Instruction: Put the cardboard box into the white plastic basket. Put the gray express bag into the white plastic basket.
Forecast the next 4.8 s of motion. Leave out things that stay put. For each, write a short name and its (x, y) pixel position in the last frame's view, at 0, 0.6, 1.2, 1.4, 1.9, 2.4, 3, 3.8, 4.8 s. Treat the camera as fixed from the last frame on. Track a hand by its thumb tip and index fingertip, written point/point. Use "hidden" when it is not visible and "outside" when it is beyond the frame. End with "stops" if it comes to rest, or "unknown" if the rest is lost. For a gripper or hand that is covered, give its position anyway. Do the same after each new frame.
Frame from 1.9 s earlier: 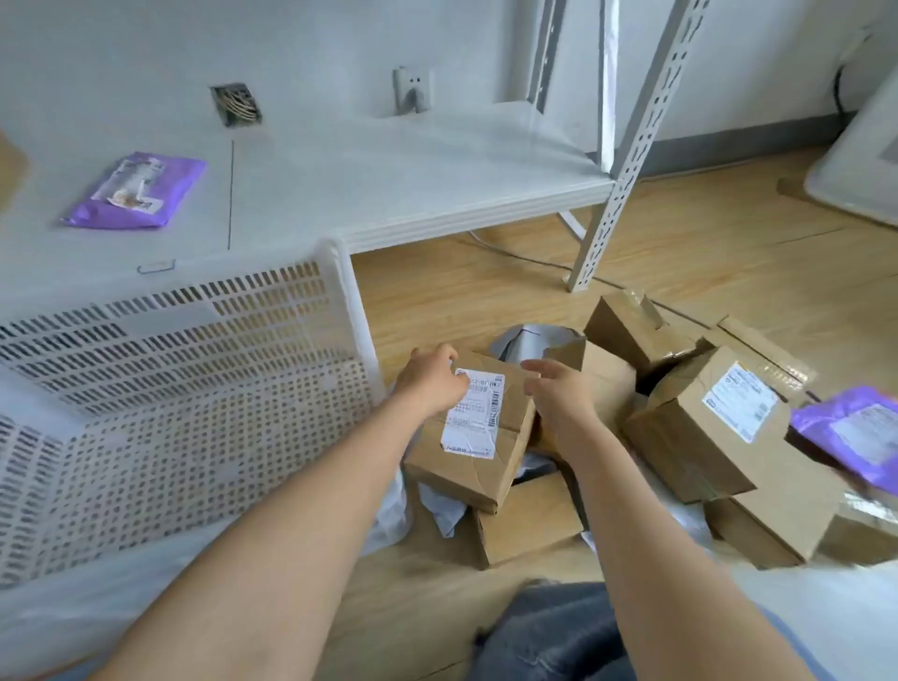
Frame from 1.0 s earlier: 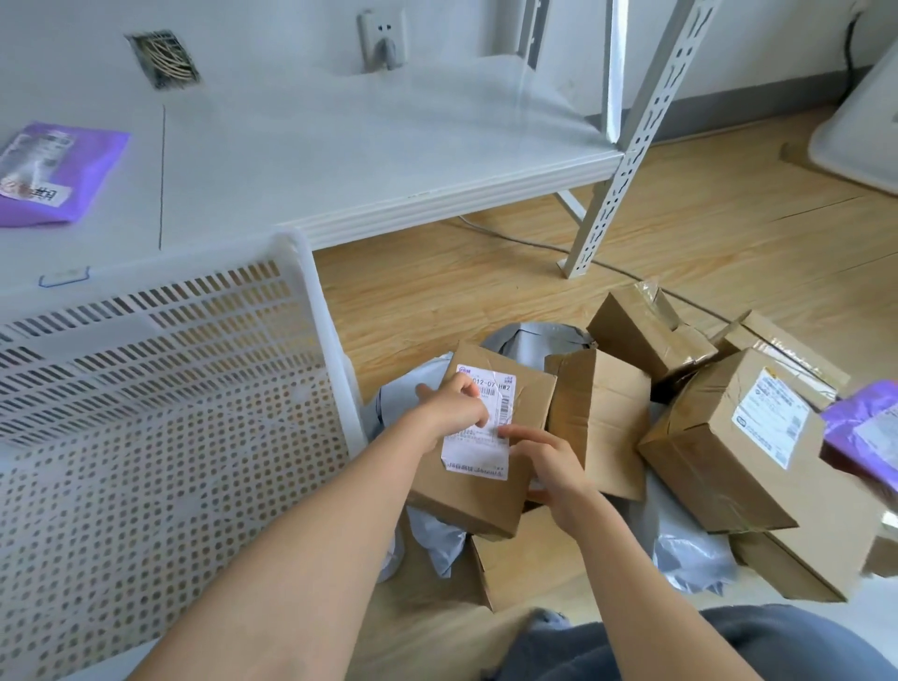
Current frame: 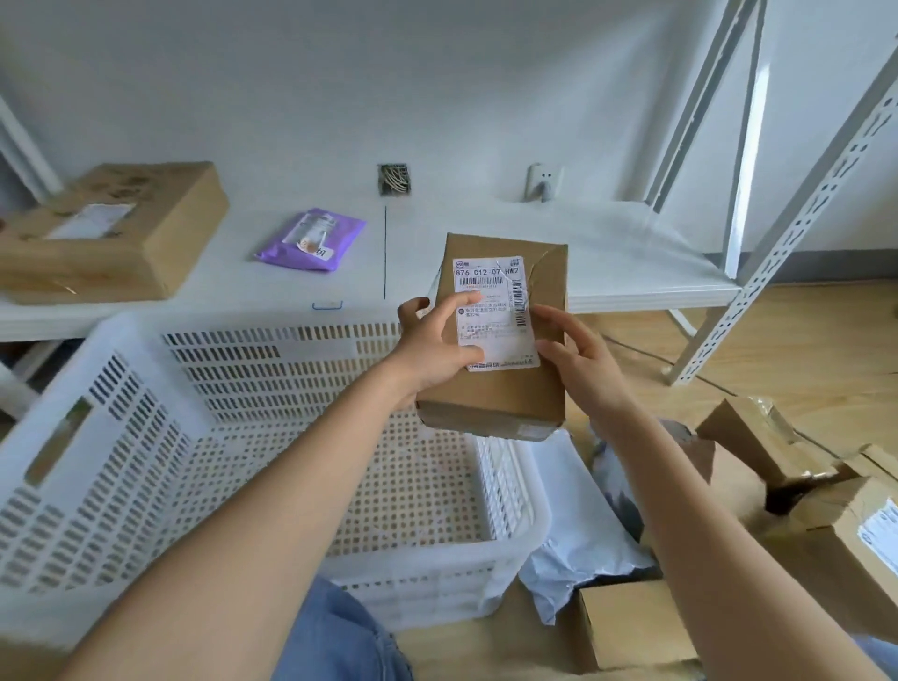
cardboard box with white label: (495, 334) (409, 406) (428, 423) (429, 428) stops
gray express bag with white label: (572, 520) (572, 520) (572, 520) (572, 520) (572, 520) (572, 520) (572, 520) (562, 496) (615, 416)
left hand: (478, 353)/(486, 294) (398, 410)/(400, 375) (416, 439)/(416, 409) (416, 447)/(416, 419) (383, 409)/(397, 390) (431, 377)/(432, 355) (578, 422)/(566, 394) (567, 414)/(572, 415) (596, 369)/(571, 345)
right hand: (538, 340)/(526, 303) (445, 398)/(436, 376) (455, 437)/(446, 413) (458, 445)/(446, 418) (462, 412)/(438, 390) (552, 377)/(532, 357) (662, 451)/(638, 423) (595, 497)/(599, 472) (651, 391)/(709, 364)

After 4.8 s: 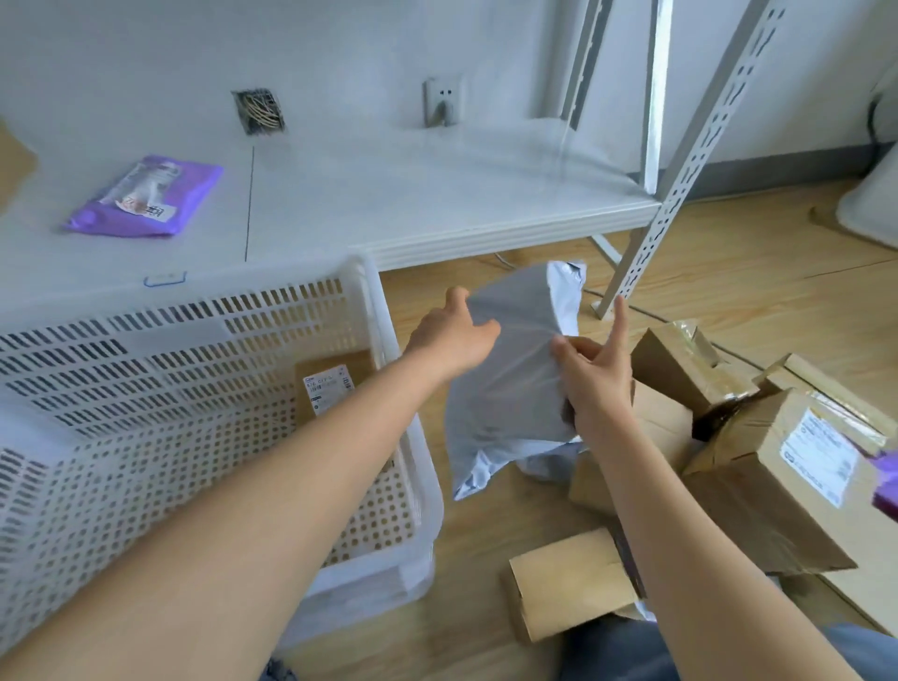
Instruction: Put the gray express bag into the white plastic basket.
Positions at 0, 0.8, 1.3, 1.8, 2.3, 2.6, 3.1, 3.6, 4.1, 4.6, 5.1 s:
gray express bag with white label: (514, 372) (351, 353) (296, 355) (255, 326) (236, 367) (255, 365) (307, 397) (325, 397) (318, 398) (328, 399) (328, 399)
left hand: (491, 318)/(464, 291) (216, 306)/(268, 311) (190, 311)/(141, 263) (158, 292)/(97, 258) (204, 333)/(99, 266) (215, 348)/(163, 277) (273, 397)/(265, 348) (304, 404)/(297, 360) (301, 397)/(296, 362) (321, 342)/(330, 312) (498, 350)/(497, 323)
right hand: (557, 335)/(620, 293) (418, 293)/(431, 211) (288, 324)/(288, 273) (260, 312)/(247, 222) (246, 303)/(252, 246) (292, 348)/(255, 281) (329, 389)/(327, 339) (361, 384)/(352, 353) (354, 397)/(342, 363) (460, 326)/(439, 289) (630, 383)/(610, 341)

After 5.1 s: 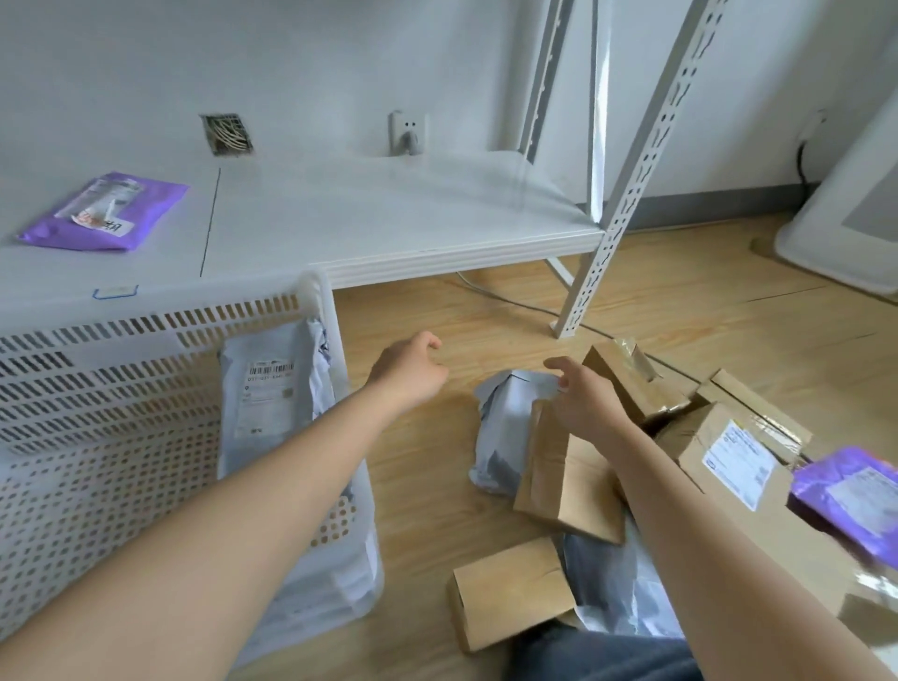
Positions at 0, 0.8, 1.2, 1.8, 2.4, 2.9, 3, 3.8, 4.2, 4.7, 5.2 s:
small gray express bag with yellow-marked label: (508, 425) (521, 412) (492, 406) (490, 359) (408, 349) (298, 353) (274, 364) (212, 416) (224, 459) (250, 471) (249, 473)
left hand: (437, 363)/(439, 338) (490, 451)/(483, 458) (456, 409)/(459, 412) (431, 330)/(430, 340) (312, 298)/(313, 273) (230, 324)/(262, 343) (222, 313)/(208, 308) (209, 425)/(201, 314) (208, 435)/(220, 369) (234, 431)/(240, 386) (228, 438)/(240, 387)
right hand: (560, 395)/(545, 356) (525, 427)/(508, 390) (521, 420)/(512, 387) (488, 317)/(526, 322) (427, 330)/(518, 276) (349, 350)/(413, 278) (347, 362)/(391, 272) (246, 390)/(267, 314) (263, 423)/(268, 373) (270, 434)/(282, 397) (269, 434)/(282, 398)

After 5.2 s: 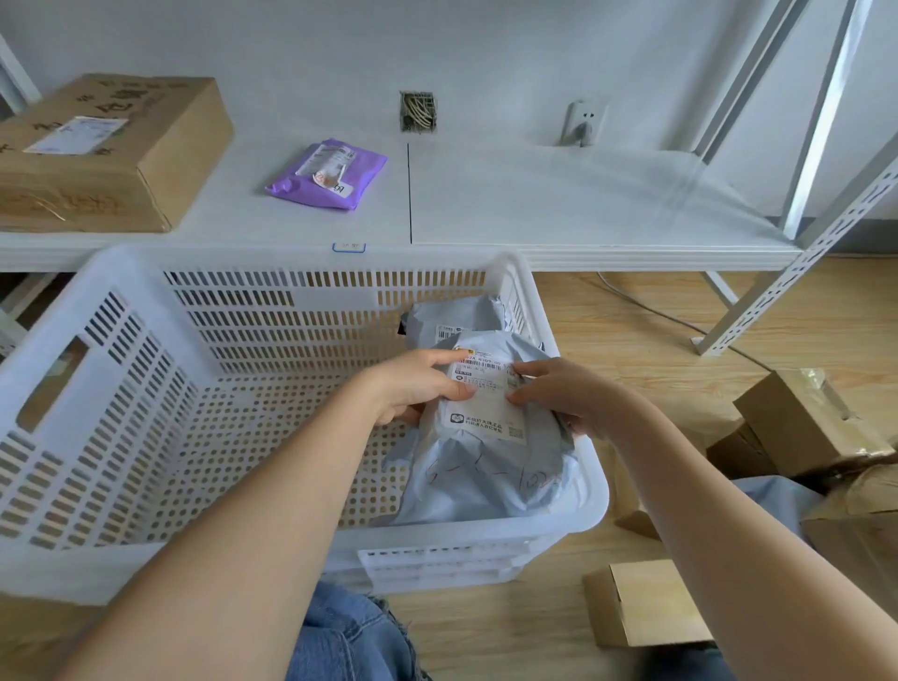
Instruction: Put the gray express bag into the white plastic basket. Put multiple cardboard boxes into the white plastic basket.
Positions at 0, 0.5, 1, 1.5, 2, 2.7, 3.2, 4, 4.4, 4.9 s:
small gray express bag with yellow-marked label: (484, 428) (374, 337) (358, 380) (368, 392) stops
cardboard box with yellow-marked label: (634, 506) (634, 506) (634, 506) (634, 506) (634, 506) (634, 506) (634, 506) (665, 473) (667, 471) (742, 390)
left hand: (480, 394)/(474, 350) (362, 314)/(368, 262) (351, 375)/(356, 331) (358, 388)/(358, 360) (342, 364)/(344, 339) (570, 360)/(579, 336) (698, 424)/(694, 402) (636, 465)/(617, 426) (655, 466)/(622, 421) (693, 339)/(681, 315)
right hand: (506, 397)/(504, 367) (410, 331)/(409, 283) (388, 366)/(379, 347) (384, 393)/(392, 369) (417, 353)/(406, 345) (732, 410)/(707, 375) (863, 499)/(820, 453) (703, 493)/(696, 462) (697, 503)/(711, 454) (768, 410)/(796, 368)

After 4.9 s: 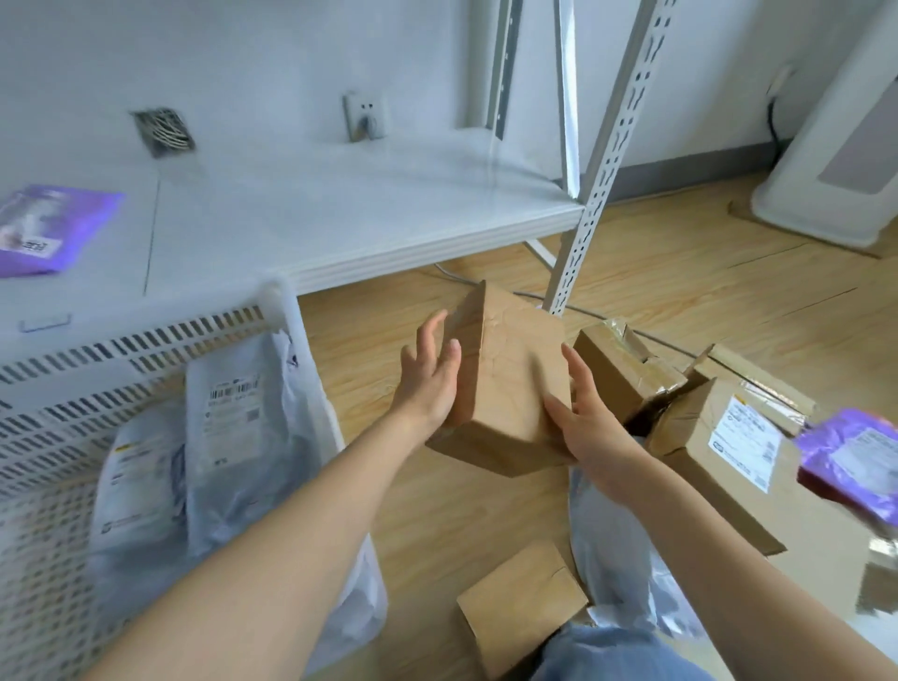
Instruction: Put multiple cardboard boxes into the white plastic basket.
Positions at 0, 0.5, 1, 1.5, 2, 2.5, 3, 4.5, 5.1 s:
cardboard box with yellow-marked label: (502, 379) (364, 376) (148, 422) (11, 431) (2, 450) (93, 445) (130, 443) (131, 455) (131, 455)
left hand: (450, 334)/(441, 309) (321, 329)/(238, 247) (23, 380)/outside outside outside (48, 460)/(31, 412) (97, 448)/(66, 408) (482, 429)/(480, 398) (512, 503)/(508, 480)
right hand: (542, 387)/(559, 336) (338, 354)/(448, 261) (176, 386)/(294, 319) (89, 404)/(28, 308) (8, 445)/(10, 365) (115, 438)/(113, 398) (150, 432)/(157, 406) (599, 474)/(584, 464) (594, 607)/(578, 588)

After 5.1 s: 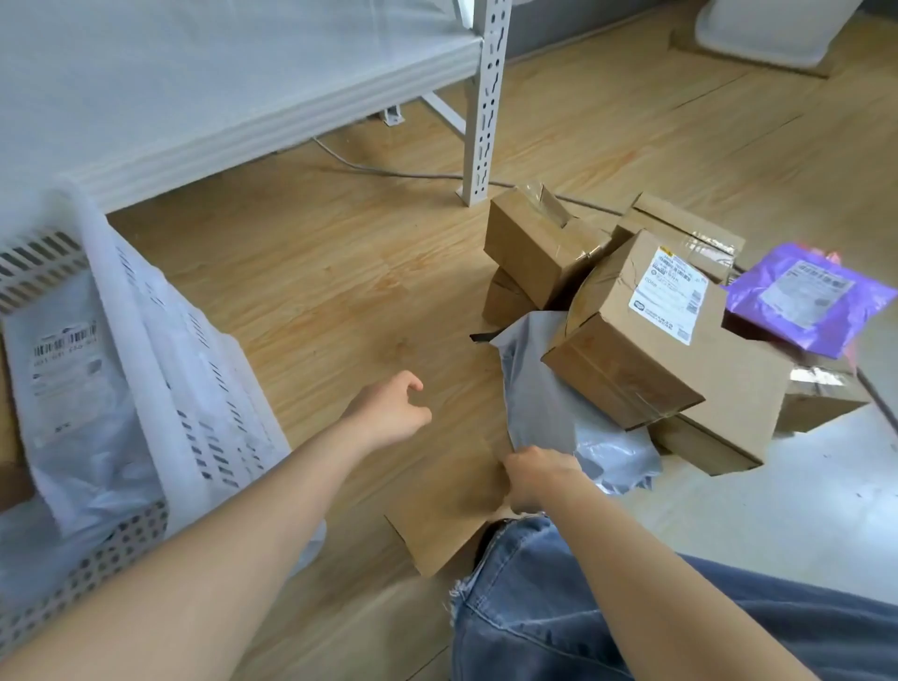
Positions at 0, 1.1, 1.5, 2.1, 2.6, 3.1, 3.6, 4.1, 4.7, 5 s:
gray express bag with red writing: (561, 407) (556, 393) (511, 430) (300, 276) outside outside outside outside outside outside
left hand: (424, 408)/(422, 385) (391, 426)/(389, 398) (369, 416)/(374, 337) (160, 351)/(28, 206) outside outside outside outside outside outside
right hand: (524, 490)/(511, 475) (531, 450)/(518, 448) (496, 334)/(466, 292) outside unknown

